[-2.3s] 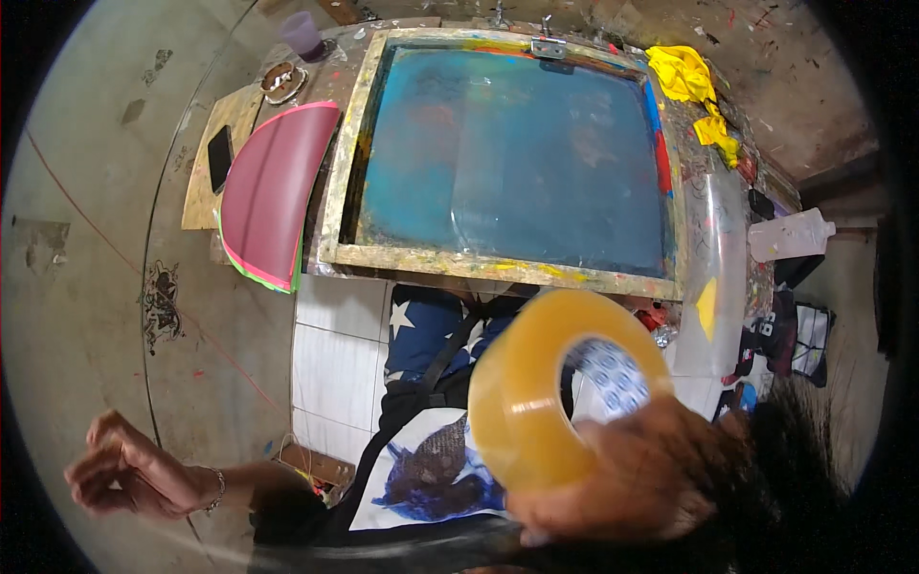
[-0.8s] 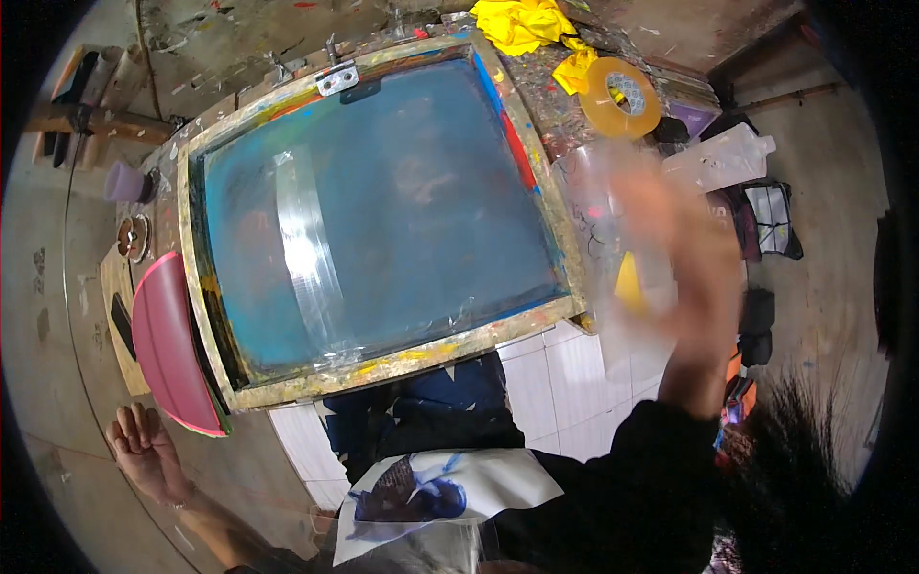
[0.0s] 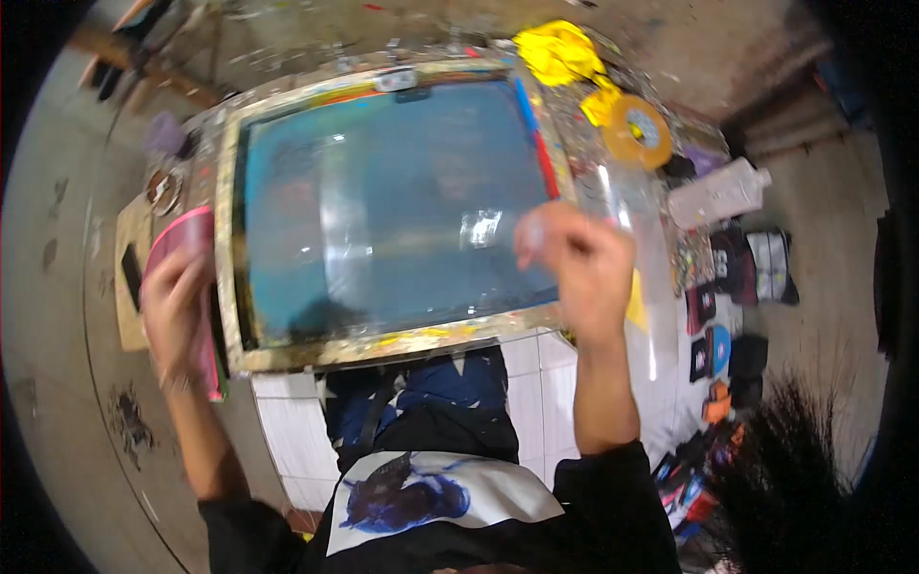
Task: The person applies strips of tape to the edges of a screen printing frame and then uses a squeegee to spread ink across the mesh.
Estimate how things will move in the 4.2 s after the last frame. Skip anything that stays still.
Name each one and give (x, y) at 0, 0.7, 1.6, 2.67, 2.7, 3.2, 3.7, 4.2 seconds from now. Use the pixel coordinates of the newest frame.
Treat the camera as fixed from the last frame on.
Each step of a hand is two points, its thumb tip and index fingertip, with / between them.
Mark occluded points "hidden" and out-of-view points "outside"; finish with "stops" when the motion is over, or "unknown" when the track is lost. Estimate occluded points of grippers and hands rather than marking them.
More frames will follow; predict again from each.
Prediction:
roll of clear yellowish packing tape: (636, 132) (636, 132) (636, 132) (636, 132) (636, 132) (639, 128) (643, 134) (594, 168)
strip of clear tape: (366, 237) (398, 196) (397, 196) (399, 180) (398, 180) stops
left hand: (196, 262)/(206, 259) (310, 197)/(306, 199) (311, 197)/(305, 200) (353, 181)/(357, 163) (348, 191)/(353, 173) (287, 254)/(290, 245) (365, 305)/(370, 297) (585, 220)/(579, 121)
right hand: (527, 243)/(524, 231) (487, 172)/(493, 173) (486, 173)/(495, 172) (467, 173)/(466, 156) (461, 179)/(460, 161) (607, 127)/(610, 101) (615, 114)/(612, 111) (608, 165)/(600, 139)

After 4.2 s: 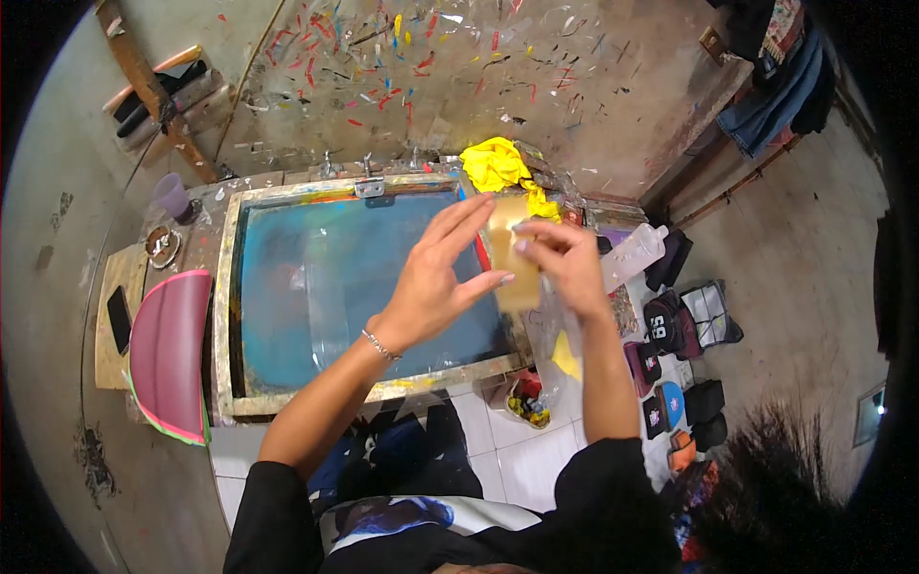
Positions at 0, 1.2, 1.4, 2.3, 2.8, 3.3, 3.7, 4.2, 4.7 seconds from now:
roll of clear yellowish packing tape: (514, 253) (416, 466) (438, 453) (570, 223) (565, 230) stops
strip of clear tape: hidden (255, 412) (260, 517) (279, 541) (270, 518) (312, 488) (374, 246) (378, 264) (388, 260)
left hand: (505, 280)/(498, 222) (69, 344)/(87, 302) unknown
right hand: (525, 250)/(520, 234) (406, 491)/(378, 432) (449, 502)/(422, 488) (551, 206)/(550, 203) (543, 216)/(553, 189) (524, 459)/(522, 439) (471, 247)/(468, 249) (453, 250)/(459, 253) (459, 250)/(464, 255)

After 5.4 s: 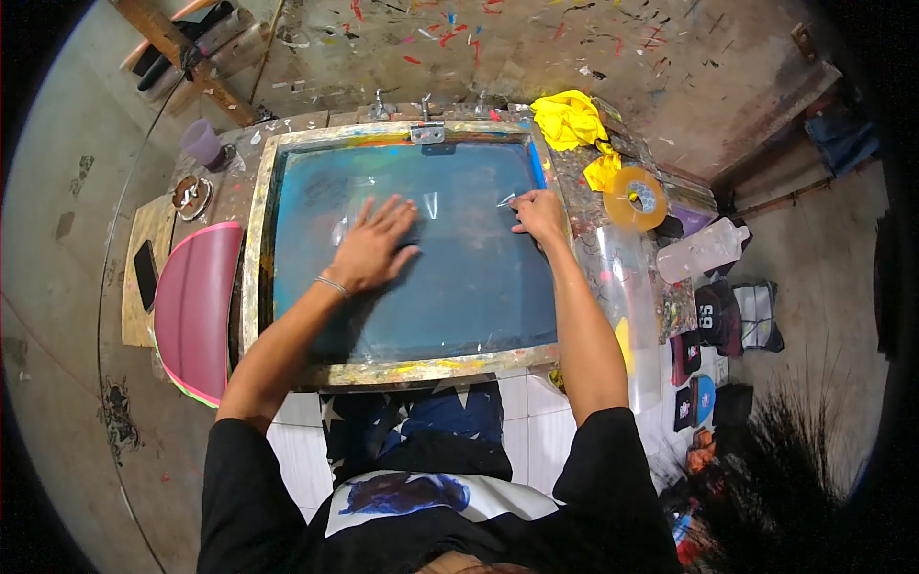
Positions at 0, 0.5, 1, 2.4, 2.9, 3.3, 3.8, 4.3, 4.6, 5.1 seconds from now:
left hand: (421, 254)/(421, 215) (518, 276)/(496, 227) (521, 276)/(498, 227) (529, 276)/(503, 226) (528, 273)/(502, 224) (431, 221)/(434, 212) (489, 252)/(477, 224) (440, 227)/(447, 200) (356, 229)/(353, 198) (340, 266)/(341, 236)
right hand: (513, 199)/(515, 206) (505, 186)/(508, 200) (473, 163)/(481, 167) (419, 128)/(434, 126) (517, 179)/(521, 194) (515, 201)/(517, 213) (517, 205)/(524, 211) (485, 202)/(477, 200) (501, 204)/(506, 188) (600, 199)/(610, 166)

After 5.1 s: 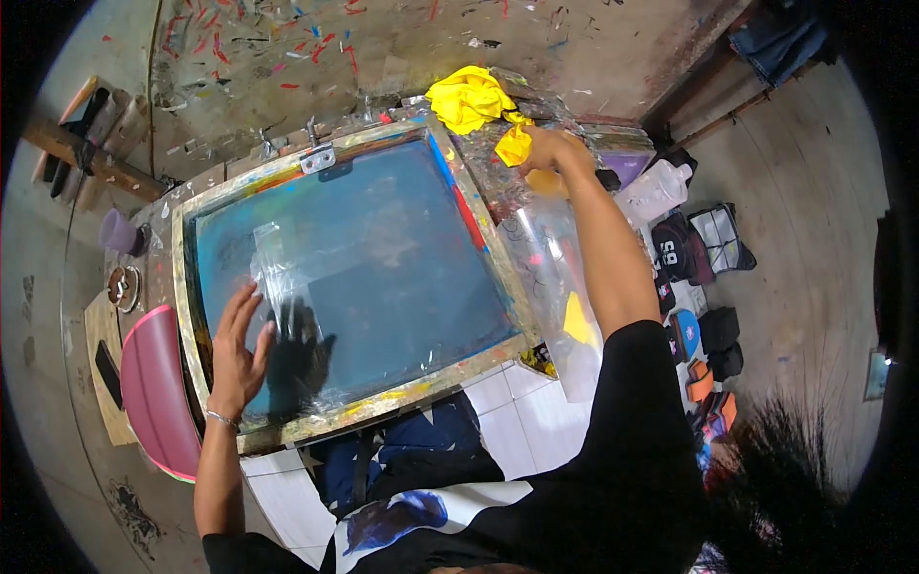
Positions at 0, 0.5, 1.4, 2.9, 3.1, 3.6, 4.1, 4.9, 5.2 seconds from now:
roll of clear yellowish packing tape: (557, 168) (570, 153) (431, 471) (552, 456) (523, 421) (551, 160) (557, 160) (543, 153) (543, 153)
strip of clear tape: hidden hidden hidden outside outside (335, 558) (332, 544) (317, 558) (338, 561)
left hand: (267, 325)/(258, 295) (324, 341)/(316, 311) (422, 452)/(422, 433) unknown
right hand: (523, 171)/(527, 133) (562, 130)/(560, 125) (437, 500)/(461, 402) (516, 564)/(509, 546) (526, 501)/(523, 481) (517, 153)/(517, 144) (521, 163)/(516, 146) (498, 534)/(475, 499) (483, 522)/(474, 507)

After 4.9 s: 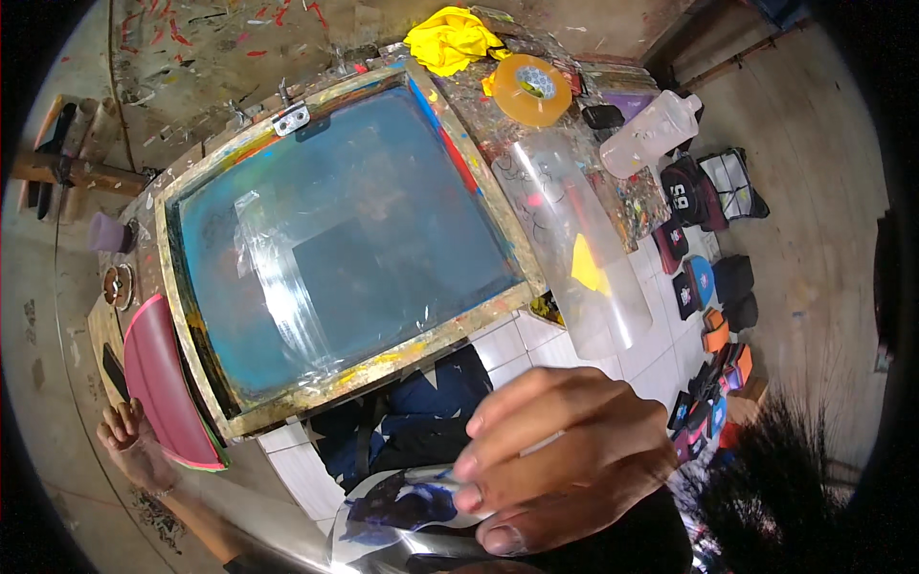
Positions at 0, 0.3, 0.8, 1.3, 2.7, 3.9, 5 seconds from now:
strip of clear tape: (309, 542) (330, 546) (295, 170) (311, 175) stops
left hand: (110, 426)/(120, 447) (103, 435)/(116, 455) (215, 217)/(218, 218) (237, 221)/(231, 224) (243, 219)/(232, 232) (278, 201)/(268, 196) (273, 202)/(272, 203)
right hand: (486, 523)/(451, 488) (467, 511)/(452, 496) (397, 133)/(399, 134) (402, 141)/(410, 142) (376, 141)/(366, 117) (365, 146)/(349, 129) (364, 128)/(364, 126)

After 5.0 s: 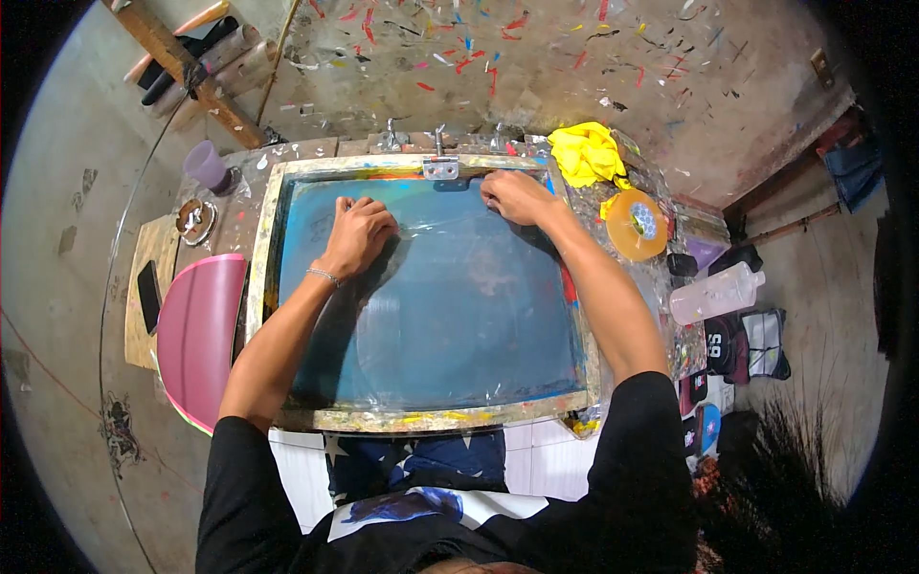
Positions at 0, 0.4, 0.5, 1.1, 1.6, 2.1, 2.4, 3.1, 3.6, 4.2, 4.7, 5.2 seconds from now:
right hand: (493, 203)/(492, 200) (493, 202)/(487, 197) (492, 202)/(486, 196) (493, 215)/(491, 211) (484, 212)/(491, 198) (493, 211)/(493, 207) (488, 208)/(484, 206) (494, 215)/(493, 211) (487, 215)/(473, 197) (485, 221)/(472, 204) (478, 214)/(469, 207) (475, 211)/(472, 206)

